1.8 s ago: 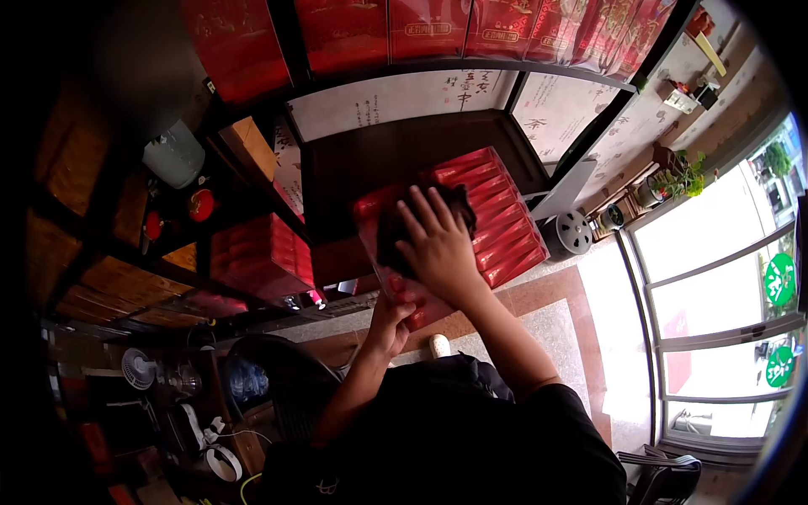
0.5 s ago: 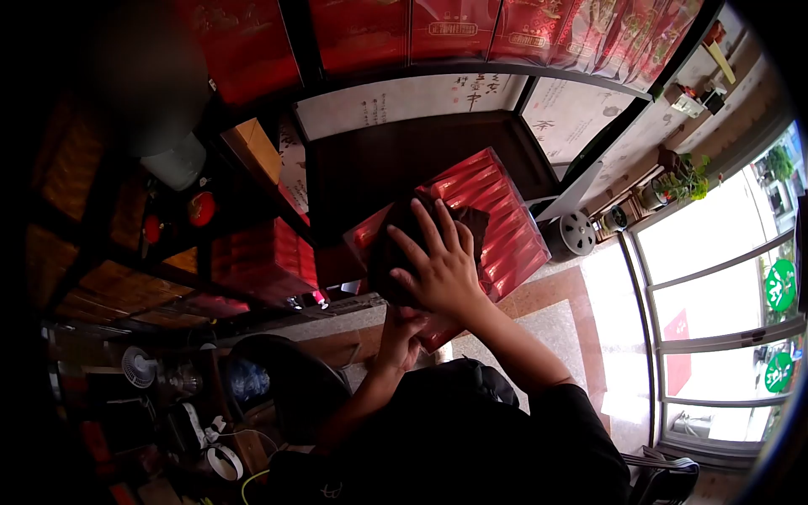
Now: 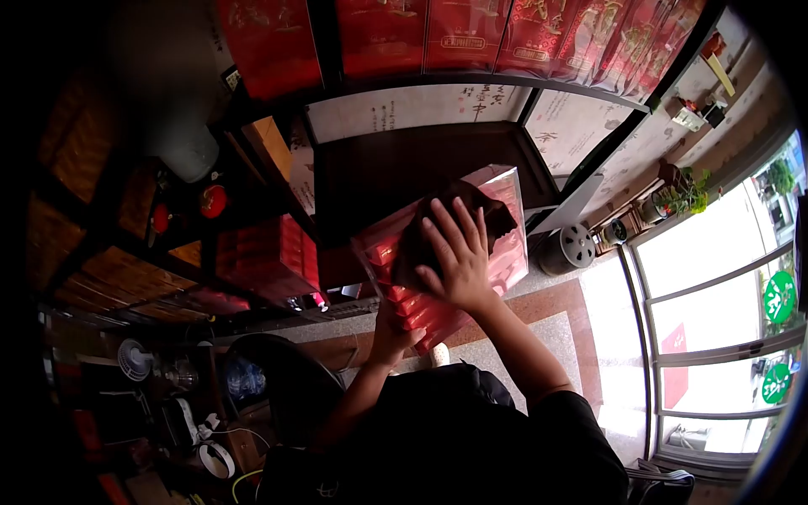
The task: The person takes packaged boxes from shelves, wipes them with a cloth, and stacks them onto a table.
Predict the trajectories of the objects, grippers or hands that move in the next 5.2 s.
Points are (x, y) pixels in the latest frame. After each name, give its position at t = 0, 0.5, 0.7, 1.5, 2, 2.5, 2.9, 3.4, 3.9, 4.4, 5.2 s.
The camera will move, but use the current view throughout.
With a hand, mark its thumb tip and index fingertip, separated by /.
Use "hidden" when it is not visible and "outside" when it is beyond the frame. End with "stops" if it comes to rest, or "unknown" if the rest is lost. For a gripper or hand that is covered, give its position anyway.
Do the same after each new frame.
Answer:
red tea box in clear plastic packaging: (439, 252) (427, 280) (410, 283) (398, 286) (407, 239) (445, 240) (436, 238) (426, 246) (424, 251) (431, 252) (421, 259)
dark brown cloth: (448, 234) (453, 248) (491, 219) (475, 216) (435, 305) (502, 258) (481, 268) (462, 266) (427, 286) (386, 260) (508, 269)
left hand: (421, 332)/(407, 290) (402, 365)/(389, 315) (389, 376)/(371, 324) (371, 375)/(357, 314) (378, 335)/(374, 294) (388, 288)/(414, 267) (381, 289)/(416, 272) (370, 299)/(400, 284) (358, 312)/(382, 295) (367, 308)/(385, 300) (373, 320)/(373, 288)
right hand: (420, 262)/(428, 217) (436, 255)/(445, 226) (497, 205)/(501, 182) (476, 201)/(485, 178) (413, 349)/(410, 317) (474, 293)/(476, 262) (445, 315)/(444, 282) (437, 285)/(443, 248) (407, 311)/(393, 272) (353, 293)/(335, 252) (517, 249)/(522, 238)

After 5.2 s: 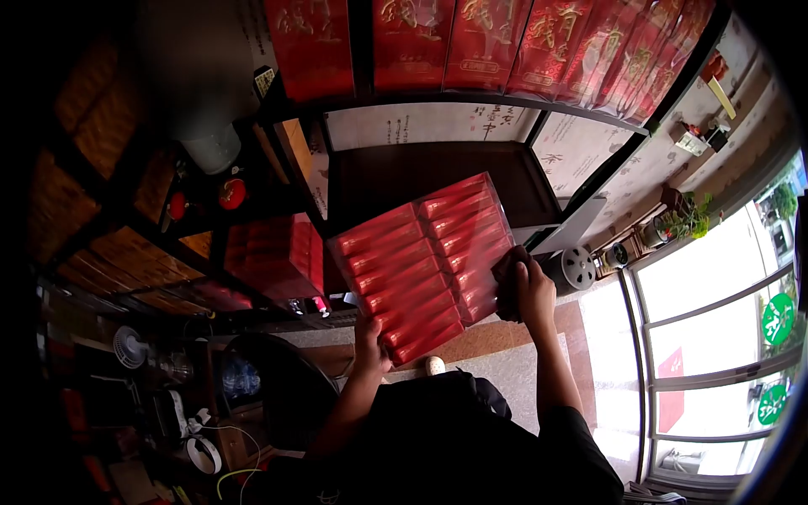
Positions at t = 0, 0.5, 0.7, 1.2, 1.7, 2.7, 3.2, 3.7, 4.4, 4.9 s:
red tea box in clear plastic packaging: (427, 266) (489, 250) (463, 238) (432, 235) (432, 246) (442, 249) (438, 252) (437, 246) (427, 251) (435, 251)
dark brown cloth: (509, 282) (613, 221) (560, 246) (518, 237) (452, 244) (428, 271) (496, 248) (418, 293) (490, 255) (418, 255)
left hand: (377, 321)/(378, 292) (403, 280)/(400, 244) (390, 261)/(400, 236) (364, 274)/(385, 253) (373, 300)/(396, 281) (391, 311)/(401, 292) (362, 309)/(409, 290) (364, 307)/(405, 290) (382, 303)/(409, 290) (379, 304)/(404, 294)
right hand: (518, 263)/(524, 252) (592, 230)/(598, 211) (577, 223)/(566, 210) (523, 245)/(526, 226) (418, 258)/(417, 219) (395, 282)/(396, 244) (474, 248)/(486, 218) (378, 322)/(375, 308) (488, 255)/(488, 235) (385, 273)/(373, 237)

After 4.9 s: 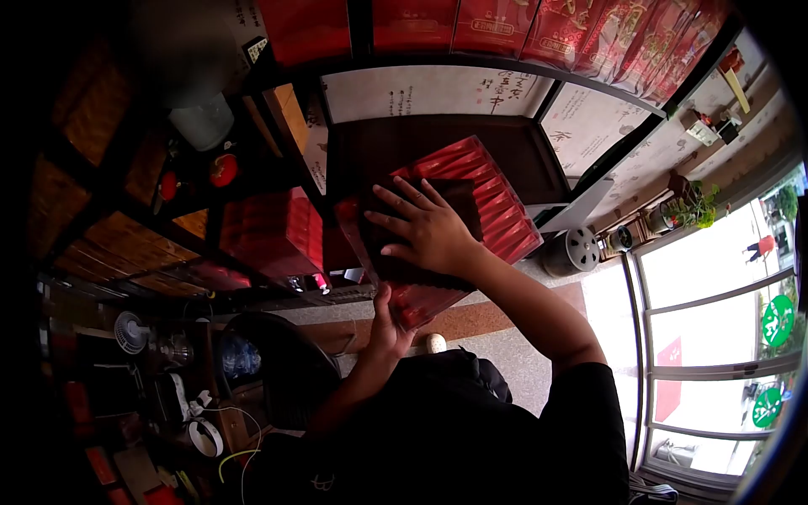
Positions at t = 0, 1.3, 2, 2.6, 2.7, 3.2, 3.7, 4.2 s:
red tea box in clear plastic packaging: (438, 227) (436, 227) (439, 227) (440, 225) (442, 223) (442, 229) (445, 240) (457, 287)
dark brown cloth: (420, 231) (506, 224) (516, 233) (470, 271) (454, 284) (506, 241) (481, 271) (444, 310)
left hand: (378, 283)/(406, 272) (384, 284)/(415, 274) (386, 284)/(421, 278) (390, 284)/(433, 270) (388, 287)/(428, 272) (395, 290)/(423, 270) (442, 328)/(418, 286) (460, 390)/(400, 336)
right hand: (386, 250)/(373, 212) (508, 215)/(506, 194) (519, 250)/(503, 237) (469, 294)/(458, 281) (446, 322)/(438, 304) (506, 264)/(493, 252) (465, 321)/(450, 285) (443, 387)/(411, 353)

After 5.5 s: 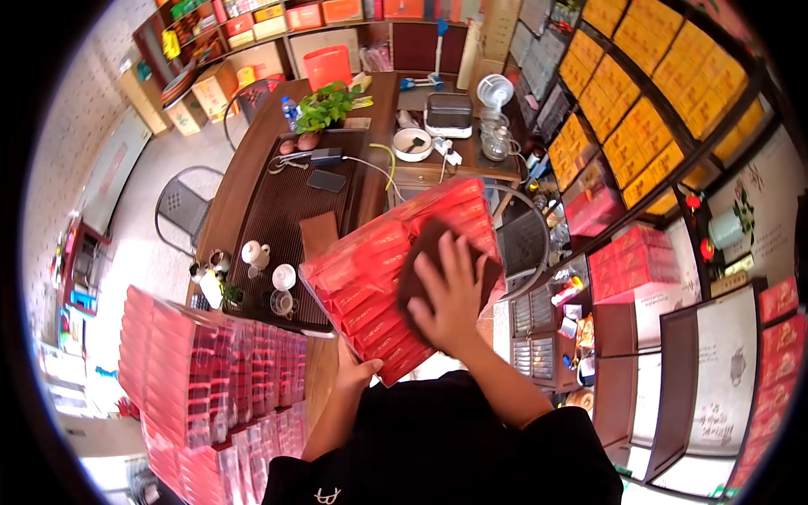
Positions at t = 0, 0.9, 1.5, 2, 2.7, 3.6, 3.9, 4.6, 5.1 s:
red tea box in clear plastic packaging: (401, 275) (427, 315) (356, 495) hidden outside outside hidden hidden hidden
dark brown cloth: (444, 278) (470, 255) (413, 383) outside (239, 486) (614, 378) (649, 381) (641, 325) (636, 366)
left hand: (381, 361)/(362, 305) (431, 391)/(395, 354) outside/(352, 503) outside outside/(162, 496) (552, 403)/(562, 382) (637, 367)/(645, 356) (647, 293)/(663, 275) (648, 299)/(651, 286)
right hand: (409, 299)/(417, 256) (454, 226)/(440, 230) (401, 391)/(363, 377) outside/(256, 490) (229, 488)/(215, 463) (634, 371)/(605, 346) (665, 390)/(652, 364) (655, 340)/(649, 321) (649, 382)/(645, 362)

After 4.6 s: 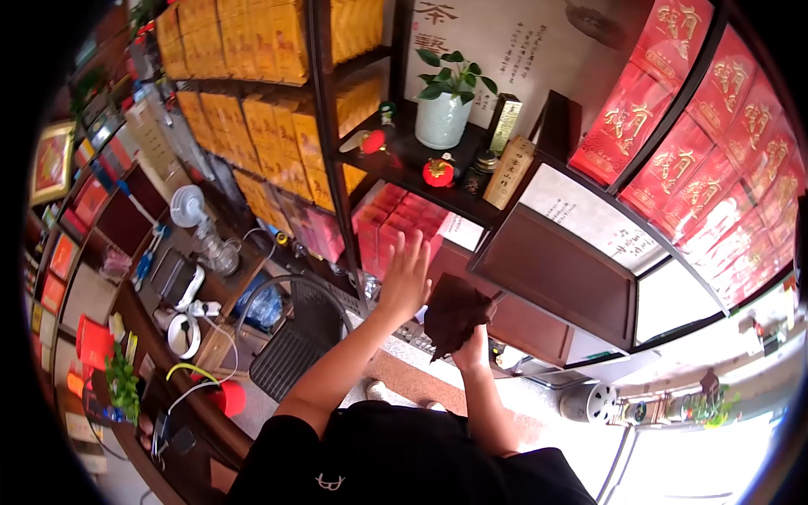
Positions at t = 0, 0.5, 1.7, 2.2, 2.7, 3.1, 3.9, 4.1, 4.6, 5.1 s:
dark brown cloth: (454, 314) (493, 348) (567, 351) (550, 357) (594, 337) (581, 313) (546, 338) (534, 357) (560, 356) (598, 354)
red tea box in clear plastic packaging: (425, 235) (435, 250) (461, 355) (529, 299) (535, 315) (533, 324) (538, 326) (539, 324) (539, 318) (536, 314)
left hand: (427, 279)/(424, 245) (437, 275)/(424, 264) (455, 400)/(439, 347) (492, 322)/(493, 298) (483, 336)/(503, 328) (503, 369)/(511, 345) (498, 367)/(507, 349) (500, 364)/(506, 350) (522, 345)/(526, 339) (534, 340)/(534, 332)
right hand: (484, 312)/(460, 294) (522, 348)/(499, 327) (552, 357)/(570, 333) (517, 377)/(542, 342) (564, 335)/(586, 308) (562, 304)/(576, 281) (536, 339)/(553, 314) (514, 370)/(531, 342) (553, 364)/(567, 347) (610, 363)/(608, 351)

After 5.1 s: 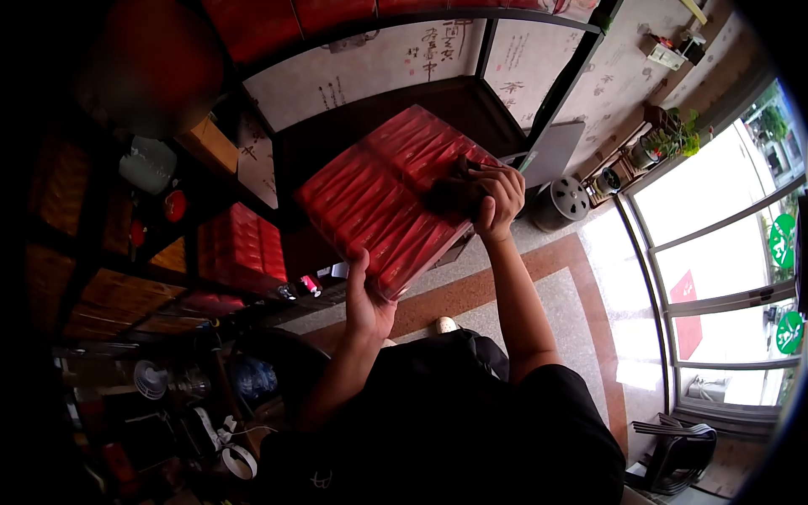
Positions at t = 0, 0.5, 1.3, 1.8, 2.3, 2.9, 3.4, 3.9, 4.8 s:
dark brown cloth: (462, 193) (371, 260) (357, 222) (342, 223) (285, 272) (424, 123) (431, 180) (438, 155) (446, 180)
red tea box in clear plastic packaging: (398, 196) (395, 187) (390, 214) (370, 215) (372, 176) (352, 186) (353, 173) (341, 179) (402, 192)
left hand: (359, 251)/(375, 231) (328, 269)/(360, 240) (361, 269)/(343, 241) (356, 299)/(327, 271) (280, 260)/(317, 226) (334, 266)/(316, 234) (323, 257)/(300, 236) (322, 258)/(303, 237) (358, 235)/(351, 214)
right hand: (483, 192)/(476, 179) (373, 283)/(367, 256) (352, 251)/(330, 216) (341, 232)/(359, 179) (285, 319)/(281, 251) (435, 120)/(438, 97) (447, 141)/(433, 147) (463, 116)/(438, 120) (445, 169)/(444, 166)

